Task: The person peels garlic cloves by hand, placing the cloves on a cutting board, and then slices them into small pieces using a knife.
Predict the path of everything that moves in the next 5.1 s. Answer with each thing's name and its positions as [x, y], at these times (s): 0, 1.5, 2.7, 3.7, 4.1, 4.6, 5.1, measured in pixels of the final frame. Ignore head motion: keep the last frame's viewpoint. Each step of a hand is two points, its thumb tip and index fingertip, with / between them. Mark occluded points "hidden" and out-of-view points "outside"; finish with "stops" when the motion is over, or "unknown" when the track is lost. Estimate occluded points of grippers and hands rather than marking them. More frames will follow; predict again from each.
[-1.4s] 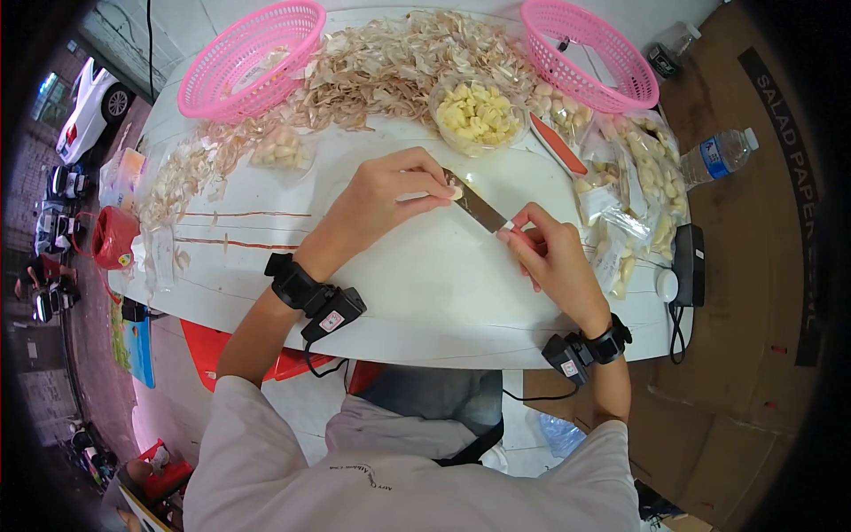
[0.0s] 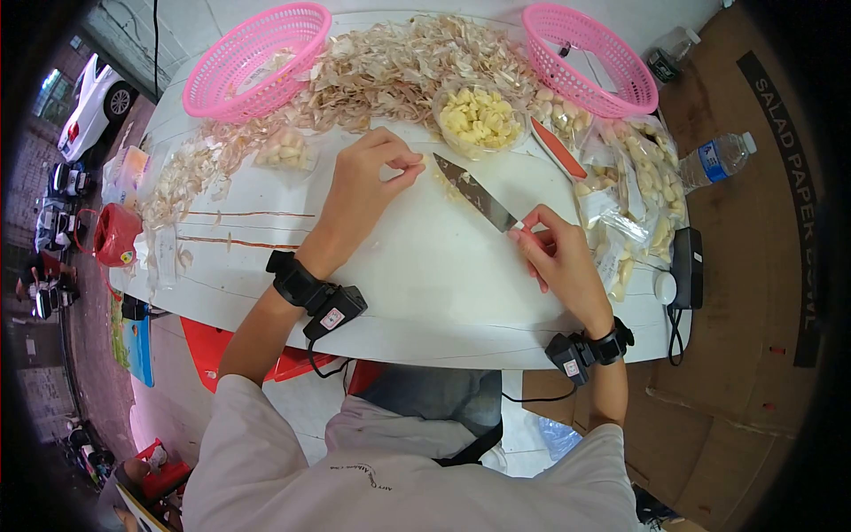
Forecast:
paring knife with red handle: [500, 217] [499, 220] [509, 210] [470, 208] [473, 216] [515, 221] [537, 217]
peeled garlic clove piece: [420, 162] [436, 166] [422, 154] [396, 120] [407, 131] [421, 168] [437, 222]
left hand: [415, 172]/[414, 164] [427, 180]/[426, 170] [417, 170]/[414, 159] [389, 137]/[385, 129] [397, 143]/[396, 136] [406, 169]/[404, 163] [419, 231]/[419, 225]
right hand: [513, 235]/[523, 239] [510, 236]/[522, 238] [520, 231]/[529, 236] [484, 228]/[503, 223] [488, 235]/[508, 232] [532, 241]/[551, 234] [555, 236]/[571, 227]

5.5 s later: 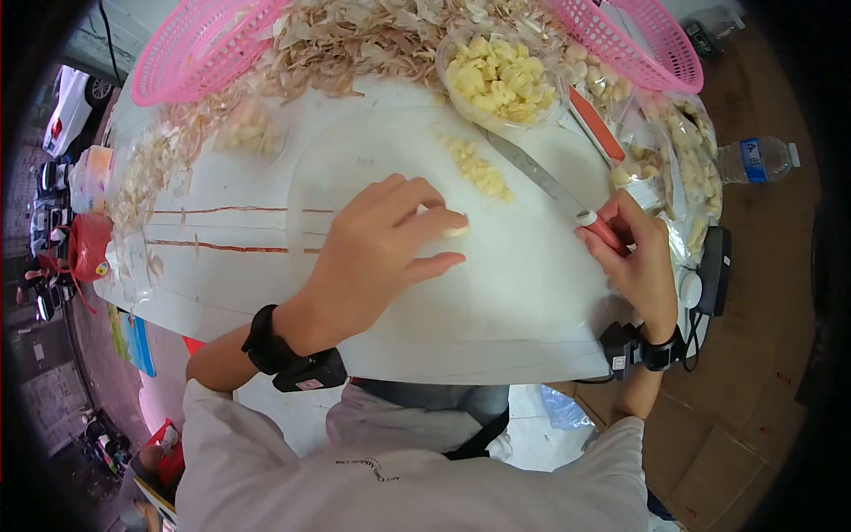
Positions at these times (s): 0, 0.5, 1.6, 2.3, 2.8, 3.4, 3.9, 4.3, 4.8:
paring knife with red handle: [565, 201] [556, 196] [534, 206] [488, 221] [486, 225] stops
peeled garlic clove piece: [456, 230] [453, 235] [422, 199] [432, 199] stops
left hand: [443, 246]/[449, 227] [436, 250]/[437, 236] [407, 205]/[399, 197] [413, 209]/[406, 202] [423, 213]/[412, 203] [424, 212]/[408, 207] [423, 212]/[410, 208] [424, 212]/[405, 210] [423, 211]/[412, 209]
right hand: [580, 233]/[605, 227] [567, 232]/[595, 229] [544, 245]/[576, 237] [503, 254]/[519, 232] [500, 255]/[519, 238] [497, 255]/[514, 240] stops

